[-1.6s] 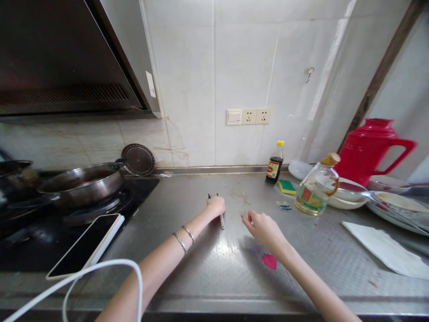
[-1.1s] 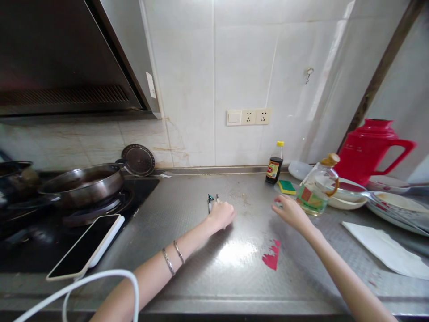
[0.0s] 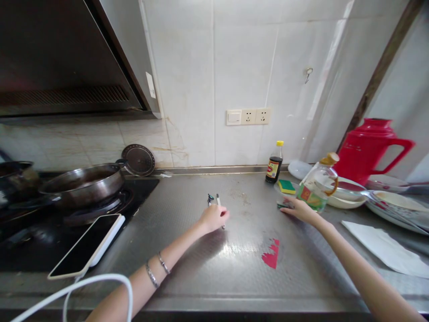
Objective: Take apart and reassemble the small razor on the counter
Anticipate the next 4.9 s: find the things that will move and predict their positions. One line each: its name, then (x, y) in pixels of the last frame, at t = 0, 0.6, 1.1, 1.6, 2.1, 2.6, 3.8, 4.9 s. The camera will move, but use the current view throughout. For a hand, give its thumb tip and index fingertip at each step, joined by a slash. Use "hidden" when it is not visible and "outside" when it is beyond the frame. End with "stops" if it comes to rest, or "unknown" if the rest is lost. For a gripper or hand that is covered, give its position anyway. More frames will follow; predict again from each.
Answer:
clear plastic razor cartridge case: (284, 205) (249, 207) (238, 213) (231, 208) stops
black and silver razor handle: (209, 202) (209, 202) (209, 202) hidden hidden hidden (211, 204) (223, 199)
green razor blade cartridge: (210, 198) (210, 198) (210, 198) hidden hidden hidden (212, 197) (224, 183)
left hand: (227, 212)/(224, 222) (237, 221)/(236, 205) (235, 225)/(235, 210) (230, 215)/(229, 202) (228, 213)/(225, 203) (228, 214)/(226, 202) (213, 209)/(209, 211) (224, 200)/(222, 207)
right hand: (282, 208)/(280, 200) (252, 215)/(247, 196) (241, 223)/(235, 201) (243, 218)/(240, 195) (247, 218)/(240, 201) (246, 218)/(238, 201) (235, 201)/(231, 201) (229, 195)/(222, 195)

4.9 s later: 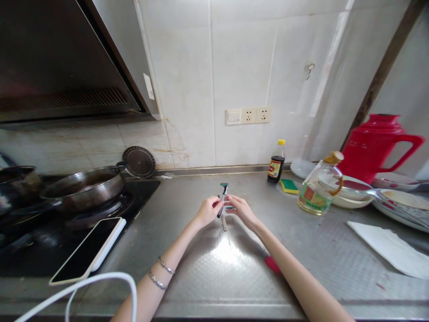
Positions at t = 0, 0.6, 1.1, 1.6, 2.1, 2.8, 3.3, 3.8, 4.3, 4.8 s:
black and silver razor handle: (222, 203) (228, 203) (226, 206) (228, 208) (227, 208) (231, 210) (232, 208) (230, 202) (228, 199) (217, 190)
green razor blade cartridge: (224, 185) (230, 186) (225, 190) (226, 196) (224, 198) (214, 200) (210, 204) hidden hidden hidden
left hand: (224, 202)/(223, 209) (222, 201)/(223, 209) (210, 188)/(216, 191) (217, 190)/(227, 193) (217, 192)/(228, 194) (214, 193)/(221, 193) (211, 192)/(214, 195) (221, 200)/(221, 197) (233, 208)/(232, 203) (220, 196)/(220, 196)
right hand: (229, 197)/(223, 197) (229, 196)/(227, 200) (225, 198)/(225, 202) (227, 198)/(224, 209) (225, 200)/(225, 211) (227, 198)/(227, 210) (230, 196)/(226, 205) (229, 195)/(228, 194) (227, 197)/(229, 196) (229, 207)/(227, 204)

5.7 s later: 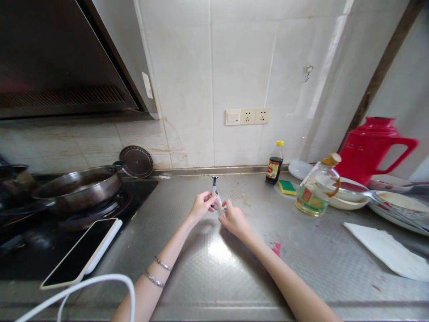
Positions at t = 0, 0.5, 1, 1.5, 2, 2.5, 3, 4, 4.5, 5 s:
black and silver razor handle: (214, 191) (214, 192) (216, 197) (218, 201) (218, 200) (216, 199) (216, 197) (218, 199) stops
white toothbrush: (220, 206) (230, 181) (233, 179) (231, 187) (228, 188) (229, 184) (227, 181) (229, 188) (228, 190) (228, 193)
left hand: (218, 196)/(217, 198) (217, 197)/(217, 198) (222, 203)/(219, 202) (224, 207)/(221, 206) (223, 208)/(221, 206) (221, 207)/(221, 204) (220, 205)/(219, 203) (221, 208)/(220, 206) stops
right hand: (224, 216)/(222, 207) (237, 194)/(237, 188) (251, 189)/(243, 180) (247, 192)/(241, 185) (243, 193)/(238, 185) (245, 188)/(239, 182) (245, 186)/(239, 180) (247, 193)/(241, 185) stops

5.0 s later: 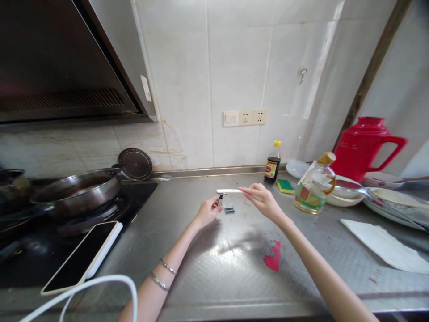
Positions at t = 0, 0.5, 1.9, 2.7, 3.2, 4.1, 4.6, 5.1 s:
left hand: (222, 208)/(223, 206) (222, 207)/(224, 205) (221, 206)/(222, 206) (223, 205)/(221, 204) (224, 207)/(222, 206) (224, 207)/(223, 205) (225, 207)/(223, 206) (226, 206)/(224, 197)

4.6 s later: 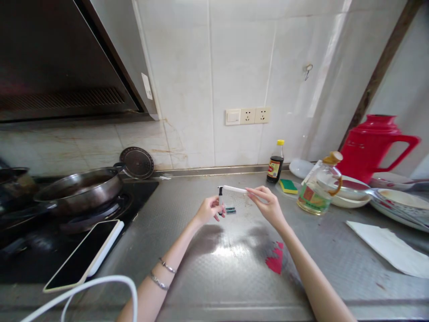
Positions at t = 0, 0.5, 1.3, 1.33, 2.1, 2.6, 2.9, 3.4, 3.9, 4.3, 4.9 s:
white toothbrush: (237, 190) (235, 191) (231, 193) (231, 193) (232, 196) (231, 198) stops
left hand: (226, 208)/(224, 207) (227, 206)/(226, 197) stops

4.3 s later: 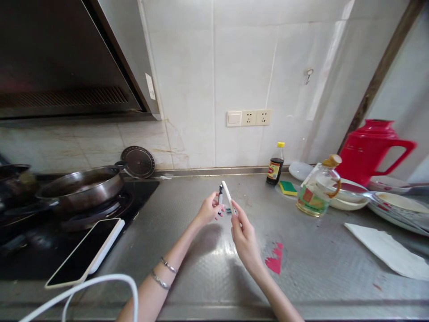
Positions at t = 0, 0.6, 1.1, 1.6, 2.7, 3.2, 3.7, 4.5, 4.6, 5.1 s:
black and silver razor handle: (221, 199) (221, 198) (220, 198) (221, 195) (218, 198) (221, 196) (220, 197) (214, 207) (214, 207) (217, 210)
white toothbrush: (229, 197) (230, 198) (232, 201) (224, 209) (230, 205) (223, 210) (221, 210) (233, 186) (230, 185) (229, 193)
left hand: (225, 206)/(223, 198) (226, 206)/(224, 198) (223, 205)/(223, 200) (221, 205)/(222, 200) (221, 205)/(223, 199) (220, 206)/(223, 201) (221, 207)/(222, 201) (222, 213)/(218, 209) (221, 213)/(218, 210) (224, 212)/(222, 212)
right hand: (233, 219)/(231, 204) (235, 218)/(233, 203) (239, 225)/(236, 209) (235, 232)/(231, 215) (237, 231)/(233, 213) (234, 233)/(229, 214) (231, 232)/(226, 215) (237, 192)/(235, 194) (234, 192)/(231, 190) (238, 198)/(232, 195)

